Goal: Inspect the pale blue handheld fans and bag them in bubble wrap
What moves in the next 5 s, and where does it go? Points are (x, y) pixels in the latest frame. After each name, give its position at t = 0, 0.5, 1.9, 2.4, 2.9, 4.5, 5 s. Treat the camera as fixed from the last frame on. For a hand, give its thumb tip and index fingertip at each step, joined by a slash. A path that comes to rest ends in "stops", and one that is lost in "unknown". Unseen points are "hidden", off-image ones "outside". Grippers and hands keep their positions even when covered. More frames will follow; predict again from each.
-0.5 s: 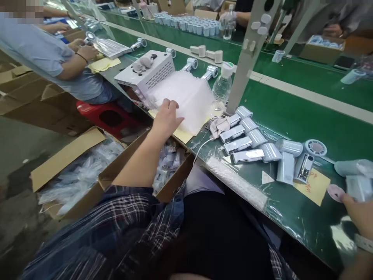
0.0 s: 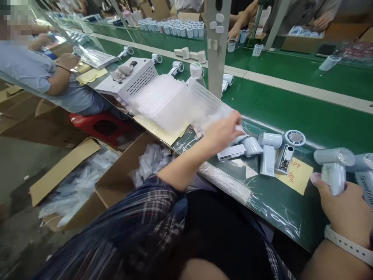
pale blue handheld fan: (334, 167) (301, 154) hidden hidden hidden hidden hidden
bubble wrap bag: (210, 107) (227, 125) hidden hidden hidden hidden hidden
bubble wrap bag: hidden hidden hidden (161, 106) (230, 118) hidden hidden
pale blue handheld fan: hidden hidden hidden hidden hidden outside (372, 238)
left hand: (191, 131)/(190, 125) (199, 148)/(201, 149) (241, 192)/(262, 181) (124, 110)/(116, 111) (197, 154)/(204, 141) (152, 118)/(149, 105) (114, 98)/(107, 103)
right hand: (276, 177)/(300, 184) (226, 180)/(236, 173) unknown

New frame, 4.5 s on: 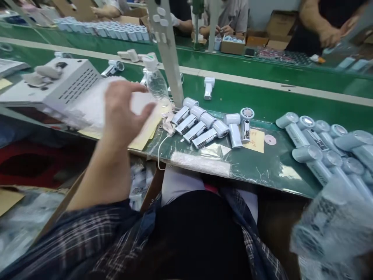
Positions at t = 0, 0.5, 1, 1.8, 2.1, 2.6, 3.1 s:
pale blue handheld fan: (314, 162) (270, 145) (247, 135) (192, 127) (195, 121) (184, 132) (186, 138)
bubble wrap bag: hidden (121, 93) (174, 104) (169, 107) (163, 100) (171, 115) (166, 110)
left hand: (115, 109)/(109, 97) (64, 98)/(54, 106) (162, 142)/(165, 137) (146, 119)/(147, 113) (146, 120)/(155, 104) (138, 118)/(144, 100) (142, 130)/(153, 116)

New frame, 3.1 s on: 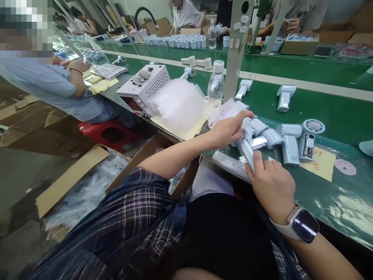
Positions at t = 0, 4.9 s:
left hand: (193, 131)/(208, 119) (219, 127)/(213, 120)
right hand: (209, 164)/(218, 155) (297, 188)/(274, 191)

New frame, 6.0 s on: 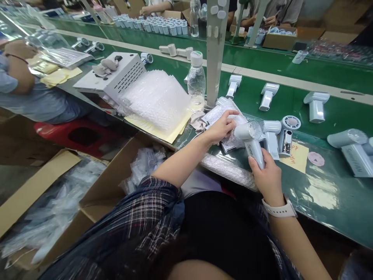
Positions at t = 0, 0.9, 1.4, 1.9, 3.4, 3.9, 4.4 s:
pale blue handheld fan: outside outside outside (345, 166) (325, 179) hidden hidden
bubble wrap bag: hidden hidden (150, 89) (239, 109) (295, 97) hidden hidden
left hand: (195, 125)/(197, 117) (164, 108)/(161, 94) (102, 94)/(86, 102) (200, 140)/(201, 142) (246, 143)/(276, 144) (360, 236)/outside (192, 155)/(201, 157)

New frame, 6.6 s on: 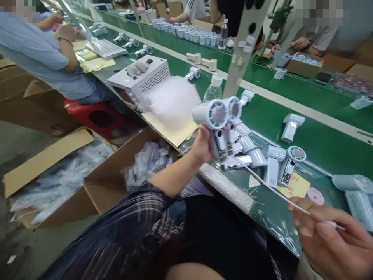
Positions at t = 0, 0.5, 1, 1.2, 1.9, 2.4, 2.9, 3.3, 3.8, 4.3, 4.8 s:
pale blue handheld fan: (214, 127) (257, 133) (251, 132) (248, 131) (253, 135) (260, 157) (261, 161) (257, 160) (247, 156) (248, 150) (256, 163)
pale blue handheld fan: (231, 122) (276, 132) (270, 129) (267, 128) (273, 130) (300, 175) (286, 178) (282, 177) (280, 181) (272, 170) (283, 181)
white charging cable: (286, 199) (243, 180) (240, 182) (240, 182) (249, 192) (244, 188) (244, 188) (244, 188) (244, 188) (244, 188) hidden
left hand: (156, 120)/(182, 133) (214, 121)/(226, 145) unknown
right hand: (259, 217)/(256, 214) (219, 173)/(210, 182) (219, 173)/(209, 181) (217, 176)/(211, 186) (235, 184)/(227, 190) (247, 180)/(246, 173) (239, 185)/(236, 178) (235, 183)/(233, 174) (237, 182)/(236, 177) (234, 178)/(229, 174) (237, 183)/(236, 176)

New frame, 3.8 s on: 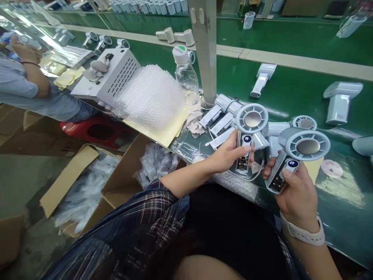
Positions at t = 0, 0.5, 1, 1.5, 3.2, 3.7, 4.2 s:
pale blue handheld fan: (249, 135) (248, 128) (261, 142) (260, 160) (270, 155) (268, 148) (281, 149)
pale blue handheld fan: (296, 158) (285, 145) (300, 157) (278, 177) (297, 160) (306, 162) (323, 164)
left hand: (217, 151)/(207, 142) (212, 155)/(206, 144) (219, 157)/(218, 149) (207, 153)/(211, 178) (215, 161)/(242, 171) (213, 158)/(223, 142) (234, 173)/(236, 137)
right hand: (240, 168)/(240, 160) (235, 164)/(231, 157) (240, 168)/(239, 158) (244, 175)/(260, 134) (239, 174)/(238, 156) (244, 186)/(257, 162) (272, 168)/(255, 162)

